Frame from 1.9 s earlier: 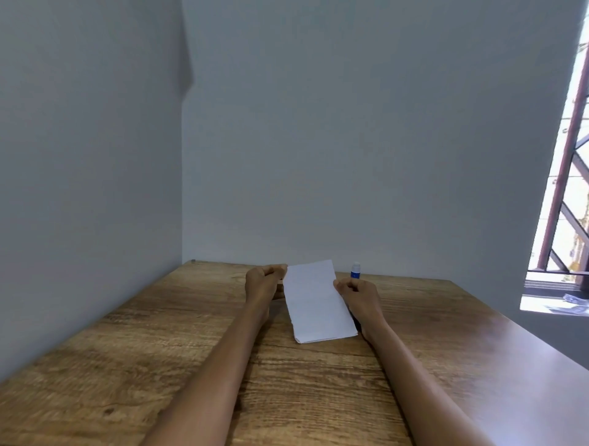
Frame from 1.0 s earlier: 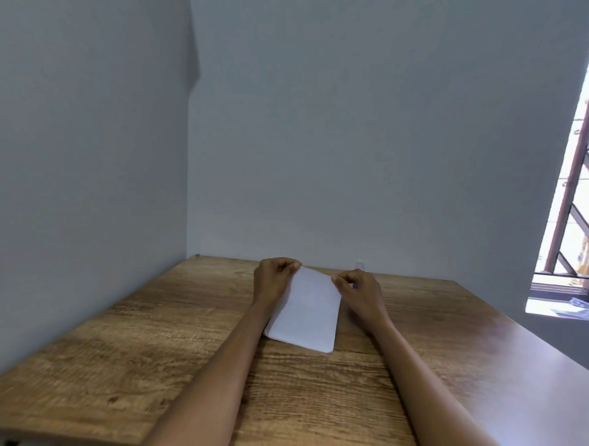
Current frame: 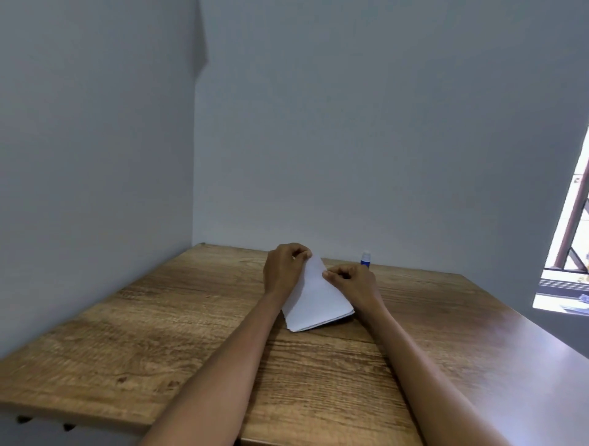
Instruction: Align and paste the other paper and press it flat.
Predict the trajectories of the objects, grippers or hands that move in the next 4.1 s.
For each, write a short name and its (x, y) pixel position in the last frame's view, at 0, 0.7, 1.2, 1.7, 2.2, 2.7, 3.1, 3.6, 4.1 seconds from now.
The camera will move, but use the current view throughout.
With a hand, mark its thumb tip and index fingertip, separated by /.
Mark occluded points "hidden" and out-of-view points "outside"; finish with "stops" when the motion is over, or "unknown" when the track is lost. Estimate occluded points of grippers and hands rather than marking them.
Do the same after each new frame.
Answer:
white paper sheets: (315, 298) (307, 278) (301, 296) (289, 285) (309, 286) (318, 290) (318, 298) (323, 298) (326, 296)
left hand: (308, 250)/(310, 253) (267, 245)/(268, 245) (325, 258)/(327, 262) (276, 238)/(276, 243) (289, 241)/(292, 253) (301, 243)/(304, 259) (318, 254)/(315, 259) (315, 254)/(319, 264) (307, 249)/(317, 258)
right hand: (324, 271)/(322, 276) (336, 266)/(332, 273) (325, 262)/(321, 278) (327, 271)/(325, 277) (344, 257)/(332, 268) (350, 255)/(340, 274) (332, 257)/(337, 275) (346, 258)/(341, 274) (339, 265)/(338, 279)

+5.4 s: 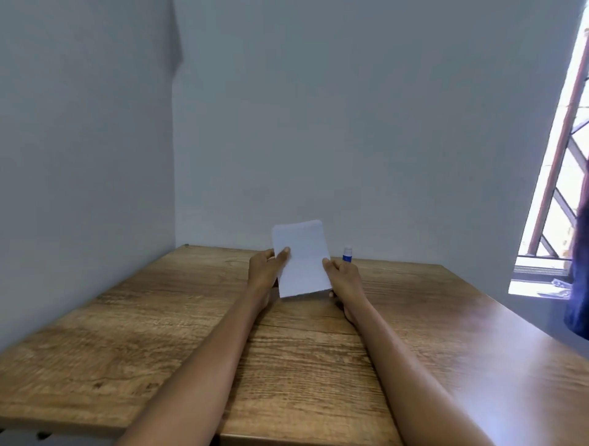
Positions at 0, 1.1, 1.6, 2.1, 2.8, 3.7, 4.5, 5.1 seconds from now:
white paper sheets: (302, 258) (301, 246) (314, 254) (289, 274) (298, 280) (314, 296) (325, 290) (419, 284)
left hand: (288, 250)/(290, 254) (293, 259)/(292, 261) (305, 260)/(304, 273) (262, 245)/(263, 250) (262, 242)/(273, 255) (302, 263)/(303, 270) (293, 255)/(310, 271) (397, 264)/(385, 266)
right hand: (327, 259)/(319, 273) (319, 255)/(316, 265) (331, 254)/(324, 258) (304, 271)/(299, 276) (318, 263)/(306, 273) (337, 250)/(333, 273) (354, 264)/(344, 277) (449, 284)/(451, 286)

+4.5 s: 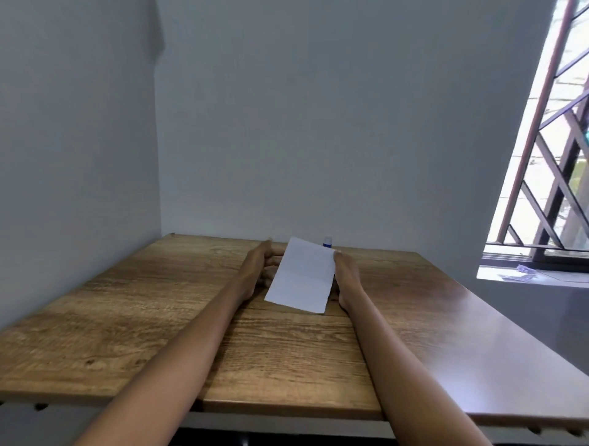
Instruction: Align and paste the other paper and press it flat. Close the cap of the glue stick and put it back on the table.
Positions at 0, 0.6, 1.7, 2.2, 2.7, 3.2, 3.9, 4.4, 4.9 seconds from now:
white paper sheets: (303, 276) (391, 270) (395, 281) stops
blue glue stick: (328, 243) (328, 243) (326, 249) (304, 235) (288, 233) (297, 232) (301, 232) (294, 230) (296, 231)
left hand: (274, 243)/(290, 258) (373, 251)/(362, 253) (300, 240)/(298, 247) (305, 237)/(305, 233) (289, 227)/(297, 229) (301, 231)/(307, 231) (305, 231)/(312, 228) (297, 229)/(302, 225) (299, 229)/(304, 224)
right hand: (332, 252)/(322, 263) (419, 269)/(421, 271) (319, 257)/(325, 260) (301, 240)/(295, 239) (290, 246)/(280, 249) (285, 245)/(294, 242) (290, 243)/(290, 241) (285, 245)/(300, 248) (286, 241)/(299, 244)

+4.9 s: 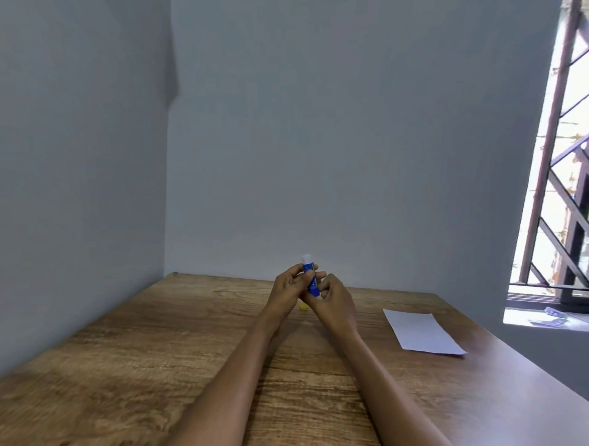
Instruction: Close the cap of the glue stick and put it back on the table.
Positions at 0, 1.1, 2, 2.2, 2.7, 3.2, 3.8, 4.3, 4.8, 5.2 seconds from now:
blue glue stick: (310, 277) (306, 276) (310, 280) (305, 281) (305, 284) (305, 282) (305, 283) (305, 283) (289, 276) (291, 279)
yellow glue stick cap: (303, 305) (303, 305) (303, 305) (303, 305) (303, 305) (303, 305) (303, 305) (309, 294) (315, 283) (319, 276)
left hand: (312, 272)/(317, 266) (309, 273)/(311, 267) (316, 284)/(315, 275) (312, 284)/(309, 276) (317, 279)/(314, 274) (315, 280)/(313, 275) (316, 278)/(314, 273) (312, 280)/(309, 274) (297, 281)/(296, 270) (300, 285)/(299, 273)
right hand: (298, 286)/(311, 289) (297, 292)/(310, 294) (300, 292)/(305, 293) (304, 294)/(301, 294) (295, 299)/(311, 295) (295, 297)/(312, 293) (298, 295)/(303, 295) (298, 301)/(315, 290) (298, 298)/(307, 287) (316, 274)/(323, 267)

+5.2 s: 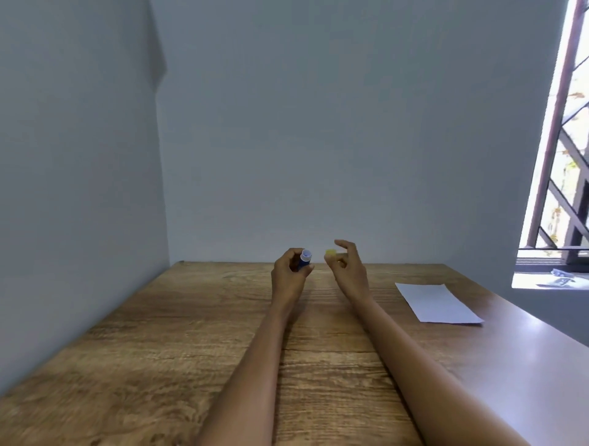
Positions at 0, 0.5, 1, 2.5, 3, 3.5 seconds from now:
blue glue stick: (302, 260) (306, 267) (307, 265) (316, 279) (325, 283) (330, 283)
yellow glue stick cap: (330, 255) (319, 256) (315, 254) (320, 257) (327, 262) (330, 263)
left hand: (312, 266)/(310, 253) (314, 272)/(313, 258) (317, 268)/(312, 254) (322, 271)/(319, 266) (329, 274)/(329, 264) (317, 257)/(337, 269)
right hand: (327, 253)/(333, 246) (316, 256)/(320, 253) (321, 250)/(316, 246) (328, 273)/(318, 250) (328, 278)/(325, 258) (325, 288)/(325, 280)

